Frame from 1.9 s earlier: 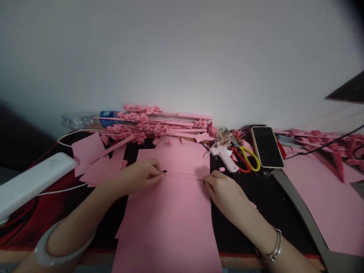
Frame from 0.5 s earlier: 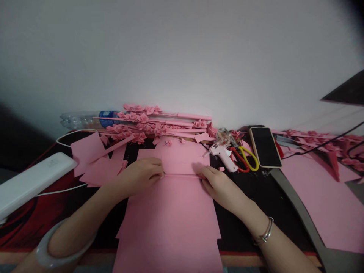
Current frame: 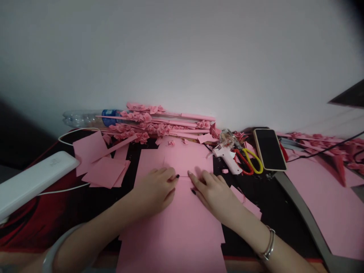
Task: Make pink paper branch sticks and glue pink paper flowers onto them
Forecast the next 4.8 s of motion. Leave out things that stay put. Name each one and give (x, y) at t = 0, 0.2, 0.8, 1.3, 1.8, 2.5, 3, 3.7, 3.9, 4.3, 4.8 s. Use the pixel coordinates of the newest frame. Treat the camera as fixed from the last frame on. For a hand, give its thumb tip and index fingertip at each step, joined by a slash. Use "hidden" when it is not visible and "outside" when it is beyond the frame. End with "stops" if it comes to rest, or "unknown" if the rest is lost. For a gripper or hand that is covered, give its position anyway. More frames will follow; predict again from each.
pink paper sheet with narrow folded edge: (186, 168) (186, 168) (185, 169) (183, 206) (184, 206) (191, 205) (186, 201) (183, 197) (181, 197) (175, 195) (185, 163)
left hand: (172, 188)/(176, 186) (174, 189)/(182, 183) (176, 188)/(183, 184) (175, 174)/(179, 177) (175, 175)/(177, 175) (175, 175)/(181, 169) (173, 172)/(179, 169) (172, 173)/(176, 172) (171, 169)/(173, 171) (169, 167)/(171, 169) (173, 172)/(179, 177)
right hand: (195, 189)/(188, 173) (191, 190)/(185, 176) (203, 178)/(199, 177) (201, 179)/(198, 180) (199, 178)/(203, 185) (204, 176)/(199, 170) (202, 177)/(197, 170) (200, 177)/(198, 176) (197, 176)/(196, 175) (196, 175)/(193, 174) (203, 175)/(196, 175)

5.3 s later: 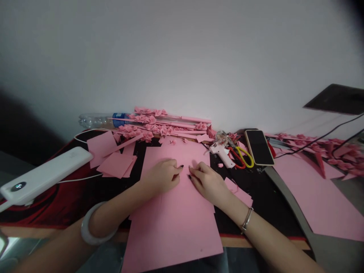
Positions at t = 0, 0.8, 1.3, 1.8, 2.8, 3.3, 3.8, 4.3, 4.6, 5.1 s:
pink paper sheet with narrow folded edge: (186, 158) (183, 157) (183, 153) (185, 174) (186, 173) (187, 172) (186, 156) stops
left hand: (178, 174)/(180, 174) (170, 165)/(164, 173) (169, 159)/(171, 166) (173, 170)/(178, 168) (169, 161)/(169, 170) (169, 158)/(175, 159) (172, 170)/(176, 171) (172, 166)/(170, 173) (168, 164)/(165, 173) (170, 160)/(171, 166)
right hand: (193, 175)/(189, 170) (196, 170)/(196, 170) (199, 165)/(196, 166) (193, 171)/(189, 162) (203, 164)/(201, 165) (204, 164)/(201, 166) (203, 169)/(195, 166) (202, 170)/(199, 167) (206, 167)/(208, 172) (203, 163)/(202, 164)

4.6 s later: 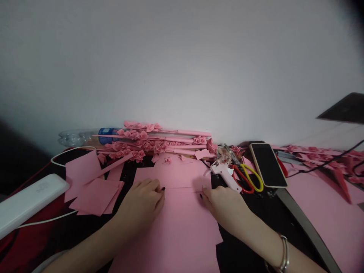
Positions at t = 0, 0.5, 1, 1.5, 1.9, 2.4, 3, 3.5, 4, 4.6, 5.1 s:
pink paper sheet with narrow folded edge: (183, 179) (183, 178) (181, 198) (179, 197) (179, 198) (179, 199) (180, 199) (181, 183) (181, 183) (181, 183) (182, 192)
left hand: (160, 193)/(156, 204) (163, 187)/(164, 194) (157, 182)/(166, 187) (164, 199)/(173, 192) (163, 197)/(171, 191) (159, 187)/(162, 195) (160, 182)/(163, 188) (164, 202)/(174, 196) (159, 201)/(170, 194) (162, 185)/(163, 193) (161, 193)/(166, 199)
right hand: (206, 194)/(209, 200) (203, 188)/(202, 190) (201, 188)/(197, 191) (193, 200)/(187, 189) (197, 201)/(190, 191) (204, 193)/(199, 193) (203, 189)/(200, 191) (201, 204)/(191, 193) (205, 203)/(199, 193) (202, 191)/(201, 192) (206, 195)/(200, 198)

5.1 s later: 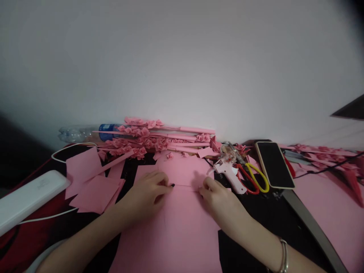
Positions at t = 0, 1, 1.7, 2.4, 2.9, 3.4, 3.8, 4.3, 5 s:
pink paper sheet with narrow folded edge: (184, 191) (181, 192) (183, 190) (185, 194) (187, 195) (187, 198) (185, 196) (185, 197) (184, 200)
left hand: (162, 192)/(168, 198) (162, 185)/(162, 193) (159, 188)/(159, 197) (168, 190)/(169, 195) (166, 189)/(168, 192) (165, 201)/(167, 210) (176, 211)/(183, 208) unknown
right hand: (208, 195)/(202, 197) (206, 192)/(198, 192) (210, 197)/(204, 204) (204, 199)/(194, 196) (210, 196)/(207, 196) (212, 207)/(203, 212) (191, 212)/(187, 200) (207, 202)/(203, 205) (210, 194)/(203, 193)

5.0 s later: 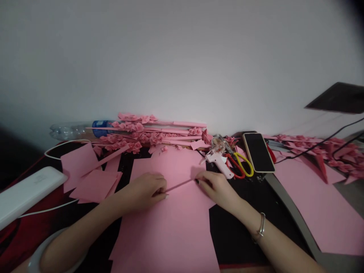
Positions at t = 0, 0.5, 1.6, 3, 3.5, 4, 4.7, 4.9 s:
pink paper sheet with narrow folded edge: (179, 187) (170, 182) stops
white hot glue gun: (219, 162) (217, 159) (203, 171) (200, 173) (203, 167) (197, 182) (193, 189) (192, 195)
left hand: (165, 192)/(158, 196) (164, 191)/(154, 199) (163, 192)/(160, 201) (163, 193)/(160, 201) (163, 193)/(160, 200) (162, 192)/(158, 203) stops
right hand: (202, 180)/(196, 180) (220, 167)/(223, 158) (202, 180)/(206, 188) (199, 181)/(208, 200) (201, 173)/(208, 191) (198, 191)/(207, 206) (195, 199)/(201, 206) (194, 204)/(200, 211)

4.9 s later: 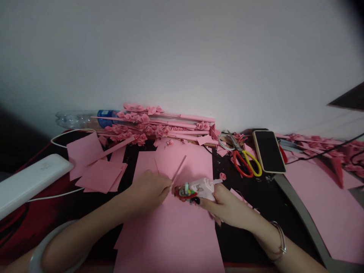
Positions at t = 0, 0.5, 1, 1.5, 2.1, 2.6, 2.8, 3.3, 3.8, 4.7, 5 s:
white hot glue gun: (198, 191) (195, 200) (203, 182) (200, 186) (204, 179) (201, 184) (200, 189) (193, 203) (197, 198) (203, 176) (210, 165)
right hand: (200, 201)/(206, 208) (198, 209)/(197, 211) (203, 189)/(212, 202) (202, 191)/(211, 205) (204, 188)/(214, 202) (203, 192)/(212, 205) (202, 196)/(209, 206) (199, 213)/(201, 218) (201, 206)/(203, 213) (204, 184)/(211, 196) (207, 172)/(214, 190)

